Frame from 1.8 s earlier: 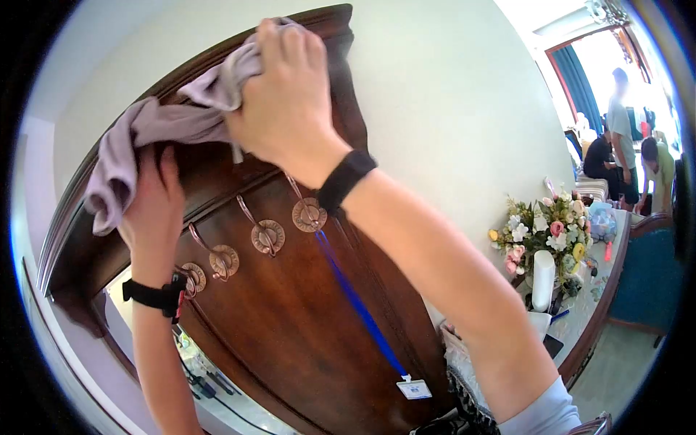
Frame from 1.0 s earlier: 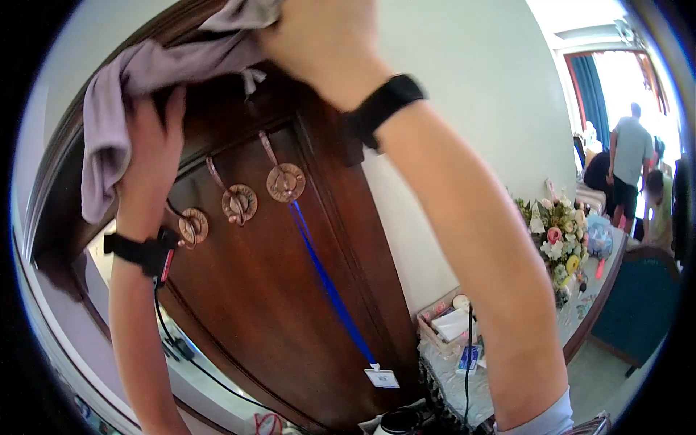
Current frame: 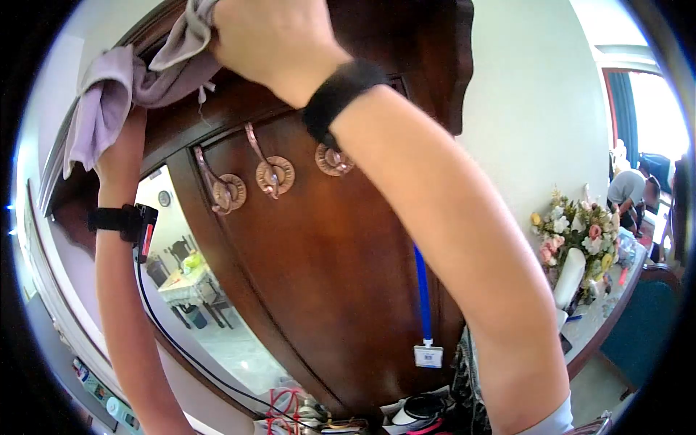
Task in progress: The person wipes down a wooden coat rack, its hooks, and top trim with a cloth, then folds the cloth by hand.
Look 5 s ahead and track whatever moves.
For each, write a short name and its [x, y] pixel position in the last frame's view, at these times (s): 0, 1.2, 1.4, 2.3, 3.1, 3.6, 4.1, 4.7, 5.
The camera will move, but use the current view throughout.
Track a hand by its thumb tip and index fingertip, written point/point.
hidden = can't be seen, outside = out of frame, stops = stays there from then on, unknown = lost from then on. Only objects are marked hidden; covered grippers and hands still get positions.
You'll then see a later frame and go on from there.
light purple cleaning cloth: [141, 85] [273, 289] [302, 316] [322, 338] [302, 338] [326, 392] [353, 412] [359, 404] [326, 375]

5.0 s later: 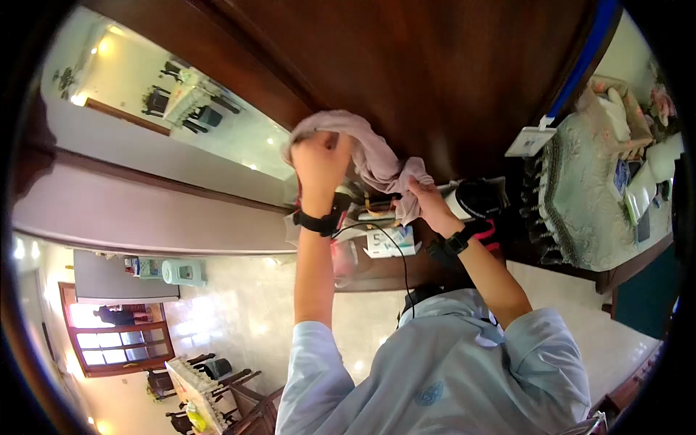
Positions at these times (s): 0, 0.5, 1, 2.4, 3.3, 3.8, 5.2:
light purple cleaning cloth: [370, 150] [288, 87] [378, 175] [398, 262] [465, 360] [496, 351] [504, 343]
left hand: [344, 132]/[337, 138] outside [365, 174]/[364, 170] [338, 250]/[369, 232] [471, 391]/[468, 352] [470, 364]/[480, 342] [464, 342]/[461, 333]
right hand: [408, 179]/[402, 180] [395, 131]/[380, 134] [408, 171]/[404, 167] [459, 296]/[457, 275] [463, 375]/[462, 349] [530, 342]/[534, 331] [551, 334]/[557, 327]

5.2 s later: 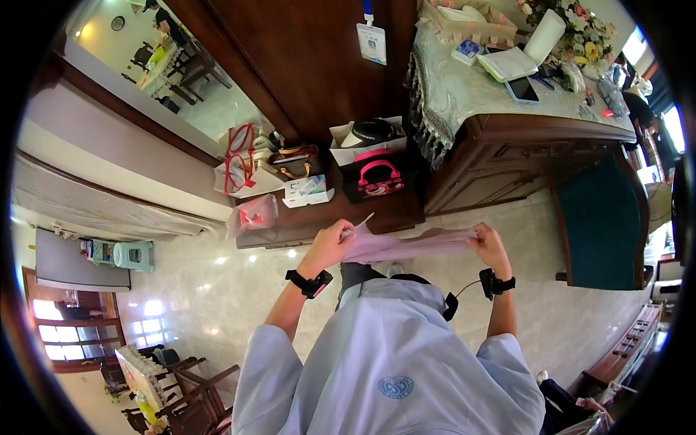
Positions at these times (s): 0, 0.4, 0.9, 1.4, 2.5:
light purple cleaning cloth: [405, 245] [409, 252] [418, 221] [409, 254] [383, 219]
left hand: [353, 237]/[349, 228] [356, 256]/[356, 243] [326, 227]/[351, 221] [358, 247]/[351, 239] [357, 210]/[351, 212]
right hand: [466, 241]/[473, 234] [464, 251]/[465, 241] [478, 250]/[468, 238] [464, 256]/[465, 255] [403, 240]/[398, 221]

